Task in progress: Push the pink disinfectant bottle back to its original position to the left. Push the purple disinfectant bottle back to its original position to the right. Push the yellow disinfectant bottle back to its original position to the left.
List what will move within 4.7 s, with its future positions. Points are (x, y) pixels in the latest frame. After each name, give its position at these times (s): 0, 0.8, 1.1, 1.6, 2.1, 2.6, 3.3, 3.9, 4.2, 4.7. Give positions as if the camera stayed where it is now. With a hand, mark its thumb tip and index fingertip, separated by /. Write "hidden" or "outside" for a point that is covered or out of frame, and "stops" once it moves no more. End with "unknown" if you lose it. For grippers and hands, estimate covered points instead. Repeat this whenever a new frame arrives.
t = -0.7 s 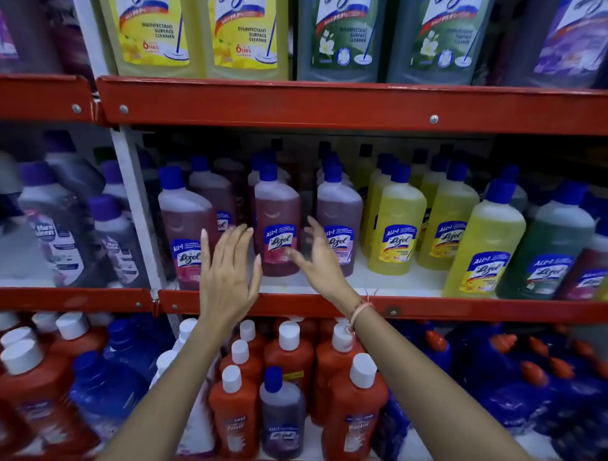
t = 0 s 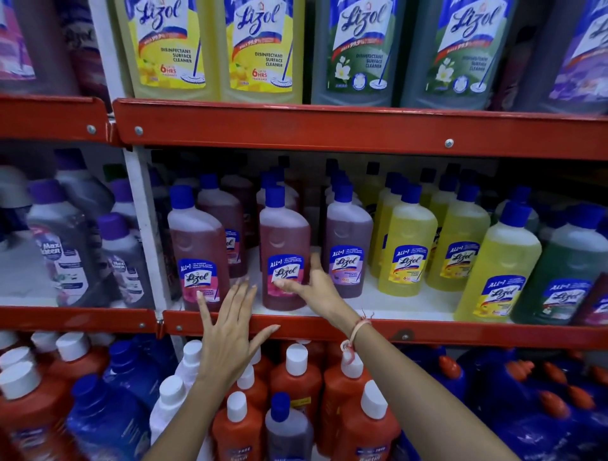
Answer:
small purple Lizol disinfectant bottle: (347, 243) (347, 243) (347, 243) (348, 254) (353, 260) stops
small yellow Lizol disinfectant bottle: (408, 242) (408, 242) (408, 242) (408, 242) (408, 242) (408, 242) (411, 254) (423, 264) stops
left hand: (275, 321)/(250, 288) (274, 324)/(249, 290) (275, 321)/(248, 291) (273, 323)/(248, 291) (273, 323)/(248, 292) (274, 323)/(248, 292) (275, 322)/(246, 292) (274, 324)/(246, 297) (276, 317)/(250, 290) (248, 290)/(260, 266)
right hand: (276, 282)/(299, 260) (316, 276)/(328, 261) (348, 266)/(371, 246) (345, 278)/(354, 262) (350, 291)/(357, 269) (409, 262)/(432, 249) (409, 266)/(419, 251) (418, 281)/(426, 263) (421, 285)/(452, 268) (304, 266)/(306, 269)

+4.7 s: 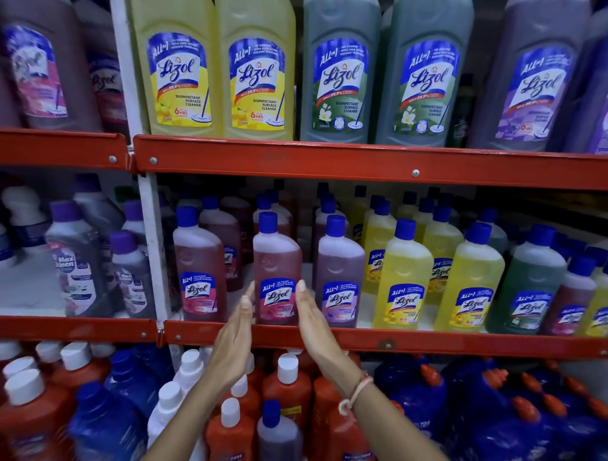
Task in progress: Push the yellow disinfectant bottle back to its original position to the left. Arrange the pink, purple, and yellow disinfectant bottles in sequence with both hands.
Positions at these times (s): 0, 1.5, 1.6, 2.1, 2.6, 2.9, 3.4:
left hand: (244, 298)/(255, 278) (252, 294)/(270, 281) (277, 293)/(292, 282) (319, 291)/(317, 275) (316, 293)/(314, 276) (317, 292)/(316, 278) (391, 295)/(388, 281)
right hand: (294, 277)/(297, 282) (364, 287)/(345, 285) (379, 291)/(365, 284) (357, 286)/(355, 279) (353, 288)/(346, 283) (389, 289)/(370, 288) (436, 293)/(418, 291)

